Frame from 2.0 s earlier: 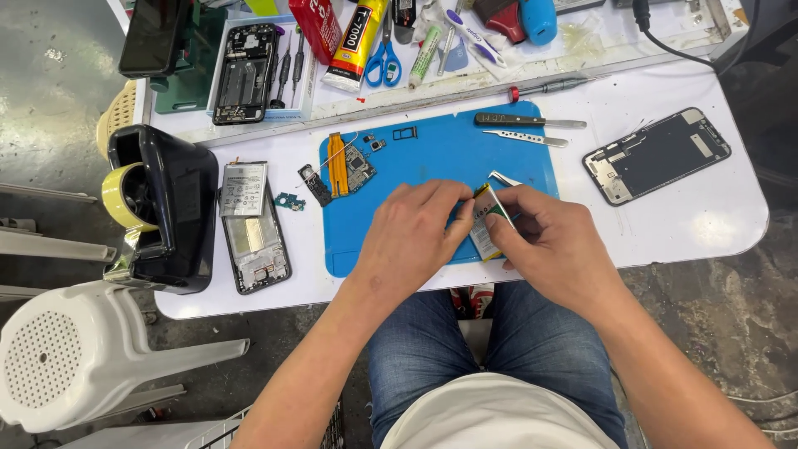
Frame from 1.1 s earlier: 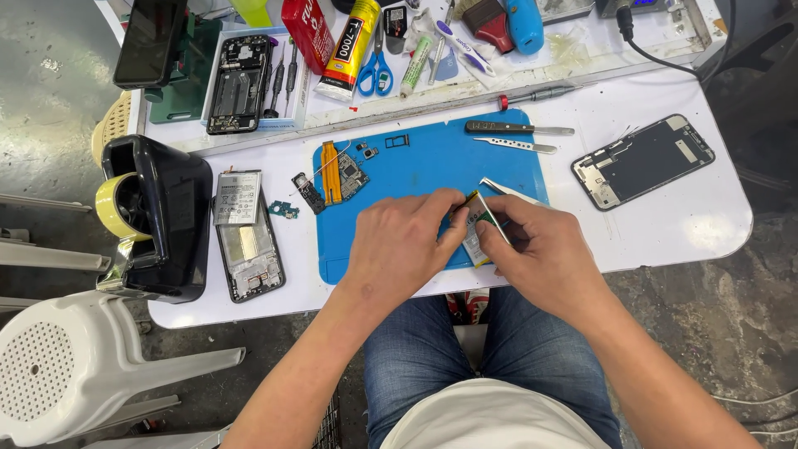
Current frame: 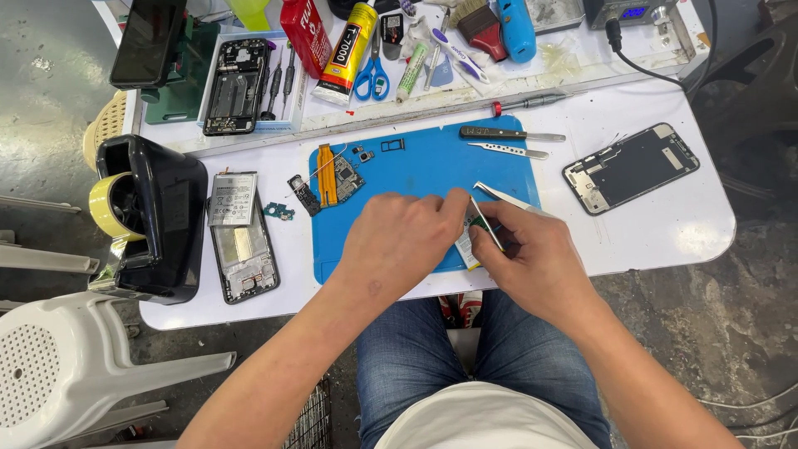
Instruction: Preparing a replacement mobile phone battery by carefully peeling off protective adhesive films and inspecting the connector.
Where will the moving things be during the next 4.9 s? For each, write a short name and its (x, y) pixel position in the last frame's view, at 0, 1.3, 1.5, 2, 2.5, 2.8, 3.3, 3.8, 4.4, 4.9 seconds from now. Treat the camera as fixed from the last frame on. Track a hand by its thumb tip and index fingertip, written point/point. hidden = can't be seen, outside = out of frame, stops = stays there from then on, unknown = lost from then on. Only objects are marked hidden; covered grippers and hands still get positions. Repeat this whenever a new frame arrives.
white phone battery with yellow tape and green logo: (476, 232) (471, 231) (470, 230) (466, 233) (461, 245) (461, 252) (454, 252) (455, 253) (456, 259) (455, 260)
left hand: (443, 213)/(439, 223) (453, 195)/(448, 202) (442, 206)/(442, 193) (447, 232)/(447, 198) (446, 237)/(454, 208) (447, 242)/(462, 213) (446, 241)/(455, 213) (452, 250)/(459, 221) stops
right hand: (478, 234)/(476, 218) (481, 233)/(473, 220) (480, 228)/(469, 210) (481, 232)/(473, 213) (488, 222)/(483, 213) (486, 239)/(475, 229) (487, 235)/(479, 225) (481, 240)/(478, 233) (482, 236)/(483, 242) (479, 245)/(468, 242)

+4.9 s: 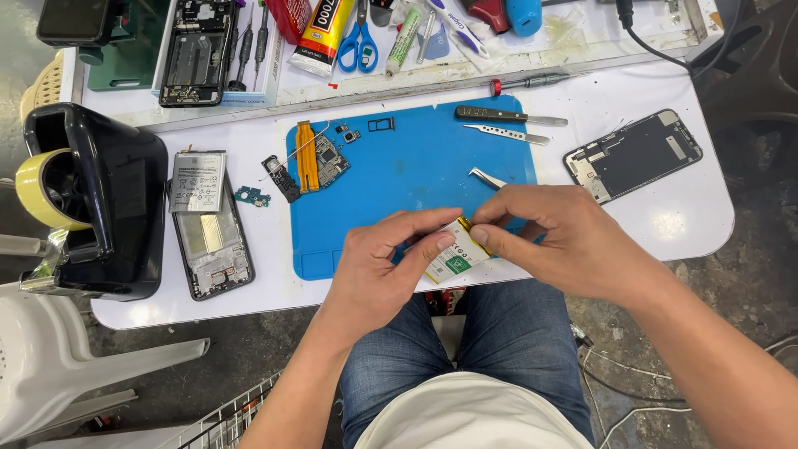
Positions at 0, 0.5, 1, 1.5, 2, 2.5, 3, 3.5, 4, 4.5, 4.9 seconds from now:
white phone battery with yellow tape and green logo: (451, 252) (450, 256) (451, 256) (451, 248) (453, 246) (434, 249) (436, 244) (431, 248) (436, 247) stops
left hand: (447, 238)/(460, 215) (437, 234)/(454, 216) (438, 236)/(455, 217) (436, 231)/(450, 211) (447, 241)/(452, 212) (450, 242)/(443, 228) (443, 232)/(446, 218) (432, 228)/(437, 217) (449, 243)/(450, 218) (442, 237)/(439, 211) (444, 241)/(438, 219)
right hand: (479, 236)/(466, 232) (475, 233)/(469, 243) (480, 231)/(467, 246) (498, 240)/(484, 230) (471, 229)/(474, 218) (467, 221)/(466, 226) (466, 215)/(460, 220) (470, 238)/(470, 225) (478, 235)/(474, 240) (493, 241)/(485, 214) (486, 245)/(481, 246)

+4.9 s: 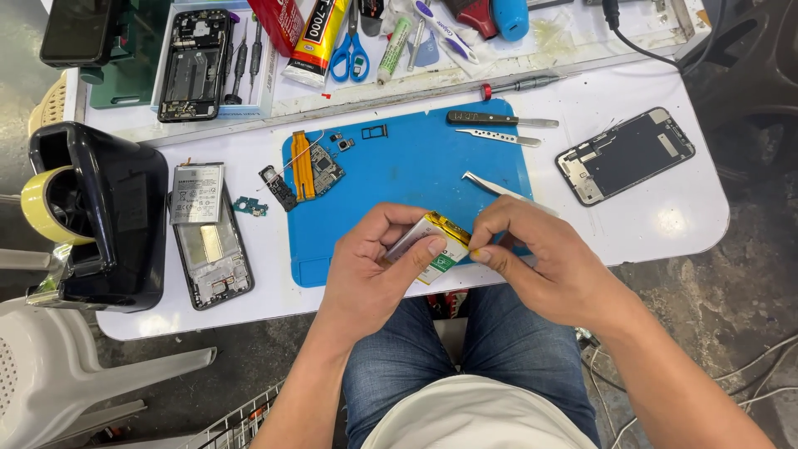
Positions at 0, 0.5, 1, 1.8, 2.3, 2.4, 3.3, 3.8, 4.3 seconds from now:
white phone battery with yellow tape and green logo: (430, 247) (475, 304) (423, 285) (444, 267) (444, 281) (441, 282) (395, 252) (438, 265) (468, 312)
left hand: (437, 245)/(431, 223) (465, 274)/(472, 245) (418, 268)/(458, 254) (448, 289)/(443, 220) (471, 298)/(422, 231) (472, 299)/(415, 228) (425, 275)/(384, 208) (460, 286)/(429, 219) (480, 326)/(465, 264)
right hand: (479, 247)/(474, 249) (520, 277)/(511, 287) (511, 270)/(505, 268) (474, 264)/(487, 230) (503, 273)/(504, 227) (527, 274)/(514, 228) (622, 320)/(622, 313) (658, 312)/(652, 337) (528, 312)/(520, 286)

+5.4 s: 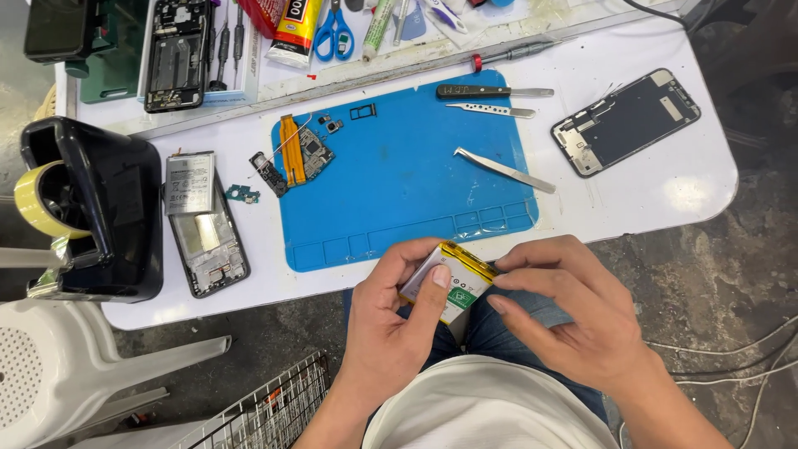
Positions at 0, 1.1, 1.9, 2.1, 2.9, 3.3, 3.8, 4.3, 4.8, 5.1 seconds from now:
white phone battery with yellow tape and green logo: (448, 282) (417, 190) (414, 182) (415, 186) (411, 201) (412, 200) (421, 209) (420, 208) (416, 210) (418, 220)
left hand: (443, 272)/(447, 250) (442, 201)/(426, 170) (440, 193)/(427, 176) (440, 195)/(429, 174) (441, 195)/(437, 180) (443, 197)/(444, 182) (446, 202)/(455, 193) (437, 199)/(449, 187) (440, 207)/(441, 184) (439, 215)/(435, 195)
right hand: (501, 299)/(503, 280) (455, 193)/(476, 197) (467, 193)/(466, 190) (458, 202)/(462, 192) (456, 187)/(459, 186) (443, 190)/(444, 170) (452, 175)/(450, 184) (465, 168)/(445, 176) (458, 190)/(453, 181) (454, 201)/(452, 199)

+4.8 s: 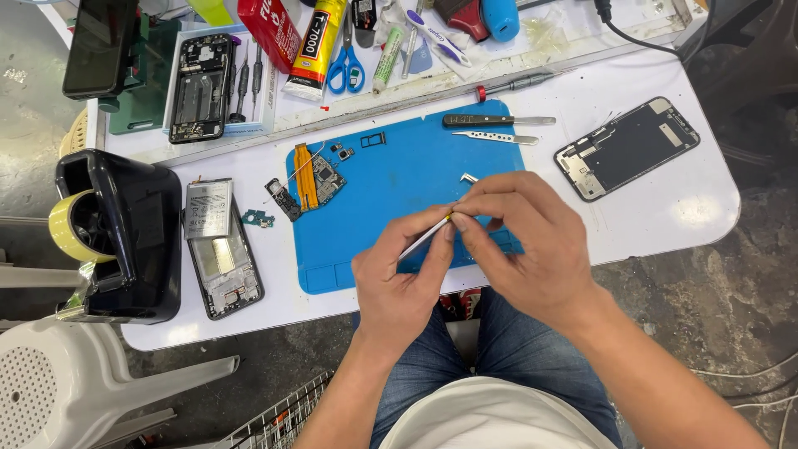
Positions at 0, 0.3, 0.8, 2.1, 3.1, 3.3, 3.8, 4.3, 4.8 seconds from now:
white phone battery with yellow tape and green logo: (425, 237) (427, 246) (418, 248) (423, 240) (473, 266) (484, 275) (481, 280) (483, 288) (476, 286)
left hand: (448, 234)/(449, 212) (447, 242)/(443, 222) (437, 234)/(435, 221) (410, 233)/(411, 217) (507, 302)/(484, 257) (517, 313)/(490, 267) (514, 315)/(480, 270) (516, 321)/(484, 280) (507, 315)/(478, 272)
right hand: (465, 218)/(461, 209) (462, 229)/(460, 226) (462, 208)/(454, 213) (637, 318)/(638, 304) (629, 331)/(623, 310) (562, 308)/(547, 291) (548, 283)/(535, 267) (529, 274)/(522, 259) (521, 272)/(515, 261)

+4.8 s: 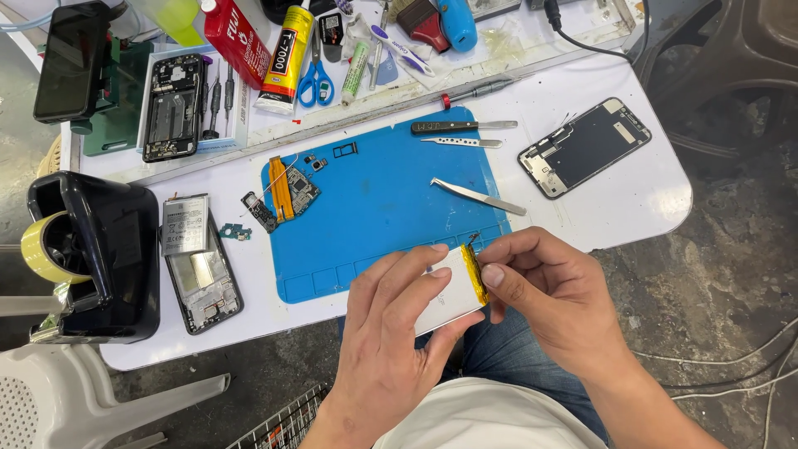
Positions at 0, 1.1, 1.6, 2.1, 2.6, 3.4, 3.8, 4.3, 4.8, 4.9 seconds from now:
white phone battery with yellow tape and green logo: (445, 289) (384, 256) stops
silver angled-tip tweezers: (479, 197) (433, 209) (424, 218) stops
left hand: (476, 316)/(442, 276) (416, 278)/(390, 223) stops
right hand: (489, 273)/(484, 263) (444, 212)/(426, 200) (436, 211)/(419, 211) (431, 216)/(419, 215) (433, 214)/(419, 212) (433, 213)/(419, 212) (436, 211)/(421, 212) (438, 215)/(419, 217) (439, 212)/(419, 215) (433, 214)/(417, 213)

